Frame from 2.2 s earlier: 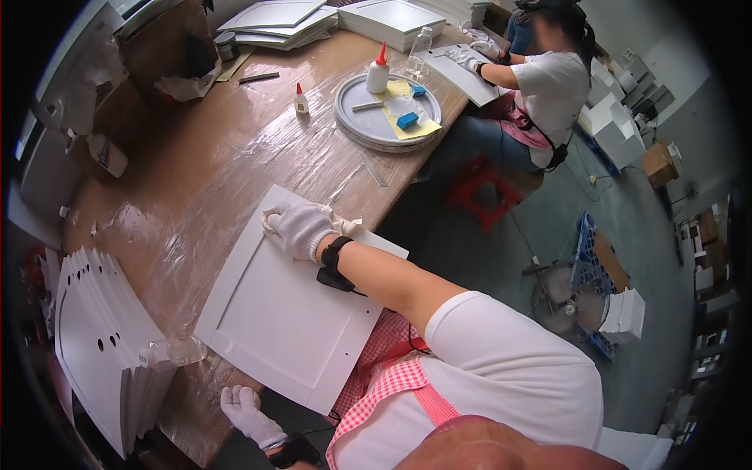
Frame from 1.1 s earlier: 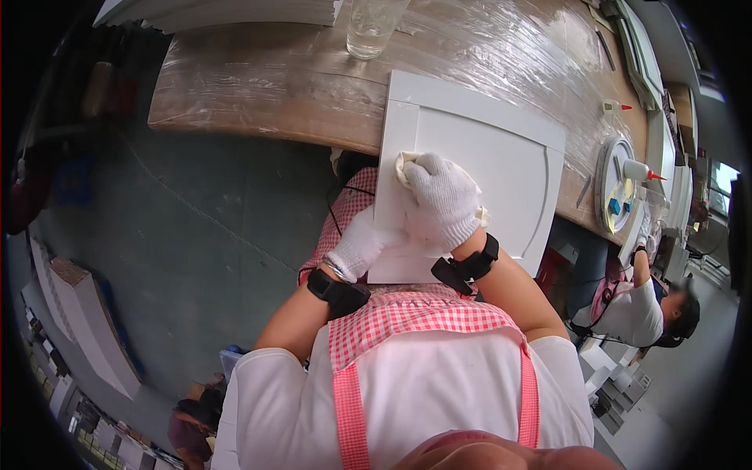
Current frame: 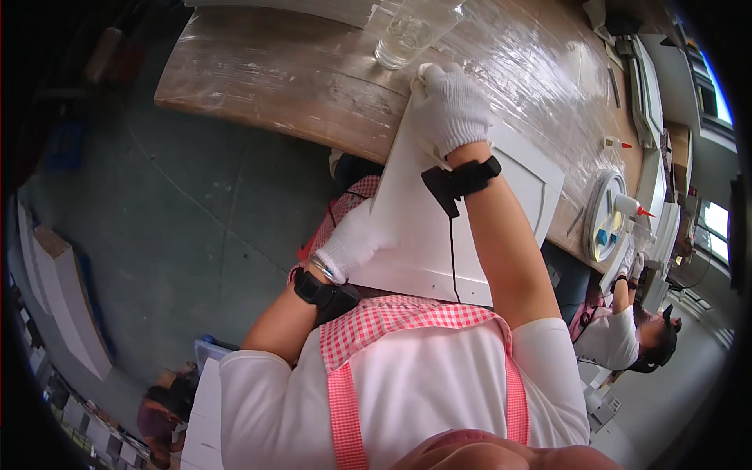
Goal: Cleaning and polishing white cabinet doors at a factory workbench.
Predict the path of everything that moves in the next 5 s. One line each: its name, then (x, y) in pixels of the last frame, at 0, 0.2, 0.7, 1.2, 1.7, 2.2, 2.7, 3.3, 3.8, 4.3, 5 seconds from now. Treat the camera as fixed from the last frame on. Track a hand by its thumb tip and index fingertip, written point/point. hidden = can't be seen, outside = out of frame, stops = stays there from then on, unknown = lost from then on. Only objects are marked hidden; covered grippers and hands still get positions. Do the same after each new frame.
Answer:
white cabinet door: (452, 206) (458, 190) (448, 198) (450, 199) (466, 203) (458, 203) (457, 198) (453, 193) (460, 197) (467, 180) (474, 187)
cream wiping cloth: (419, 82) (420, 173) (450, 110) (421, 89) (460, 137) (471, 125) (463, 119) (521, 178) (509, 162) (496, 226) (540, 241)
left hand: (397, 240)/(397, 210) (396, 231)/(391, 203) (397, 235)/(390, 204) (394, 234)/(387, 203) (373, 229)/(372, 196) (379, 231)/(376, 201) (376, 234)/(374, 203) (369, 227)/(367, 195) (394, 223)/(391, 192) (394, 200)/(393, 170) (381, 170)/(385, 169)
right hand: (418, 78)/(429, 78) (390, 182)/(389, 171) (441, 106)/(449, 104) (425, 96)/(432, 94) (418, 89)/(417, 83) (414, 79)/(417, 76) (417, 74)/(417, 71) (499, 123)/(503, 120) (447, 128)/(449, 122) (450, 206)/(453, 195) (531, 245)/(534, 241)

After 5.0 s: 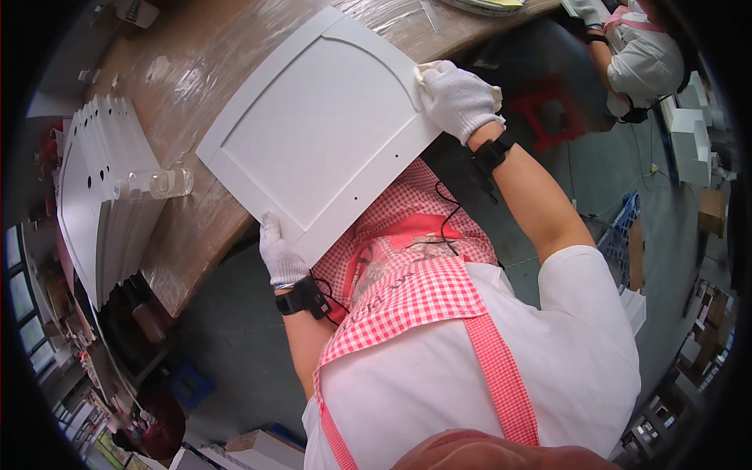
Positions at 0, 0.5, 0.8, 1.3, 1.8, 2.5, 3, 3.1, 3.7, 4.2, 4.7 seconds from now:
white cabinet door: (323, 135) (336, 153) (329, 159) (341, 165) (343, 161) (346, 162) (342, 162) (343, 162) (293, 144) (228, 43) (204, 65)
cream wiping cloth: (423, 78) (282, 128) (401, 35) (389, 72) (431, 96) (247, 114) (412, 119) (444, 152) (492, 34) hidden outside
left hand: (266, 215)/(279, 205) (282, 240)/(289, 230) (281, 242)/(287, 232) (285, 249)/(288, 239) (285, 249)/(290, 239) (293, 239)/(300, 235) (295, 239)/(303, 236) (294, 238)/(302, 235) (197, 304)/(194, 252) (98, 72)/(108, 100) (69, 114)/(85, 136)
right hand: (419, 92)/(422, 85) (279, 187)/(272, 183) (355, 69)/(359, 59) (399, 83)/(401, 71) (430, 106)/(435, 97) (261, 169)/(242, 154) (428, 117)/(421, 91) (454, 148)/(454, 121) (503, 12)/outside (110, 60)/(126, 43) unknown

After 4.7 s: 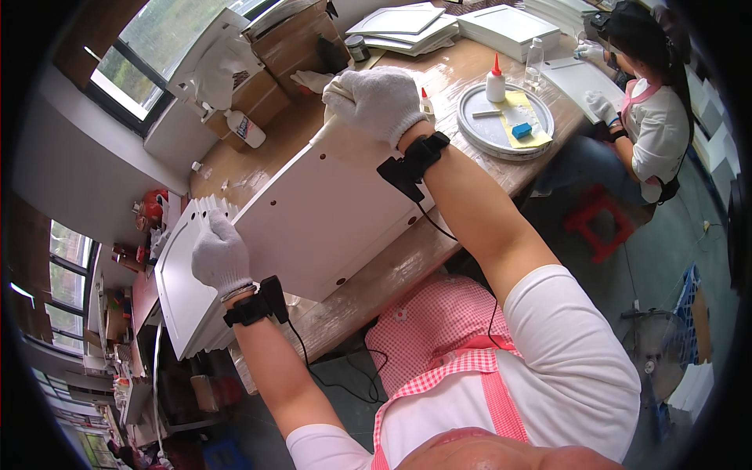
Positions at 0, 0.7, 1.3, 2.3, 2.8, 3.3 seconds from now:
white cabinet door: (323, 211) (346, 198) (330, 219) (362, 243) (367, 280) (364, 292)
cream wiping cloth: (347, 132) (359, 119) (367, 111) (443, 198) (421, 226) (399, 310)
left hand: (213, 210)/(220, 231) (268, 175)/(266, 192) (201, 223)/(215, 233) (341, 300)/(340, 303) (333, 304)/(330, 304) (395, 357)/(385, 331)
right hand: (330, 95)/(344, 94) (273, 173)/(286, 166) (404, 48)/(390, 56) (450, 158)/(453, 160) (380, 225)/(373, 205) (375, 258)/(377, 270)

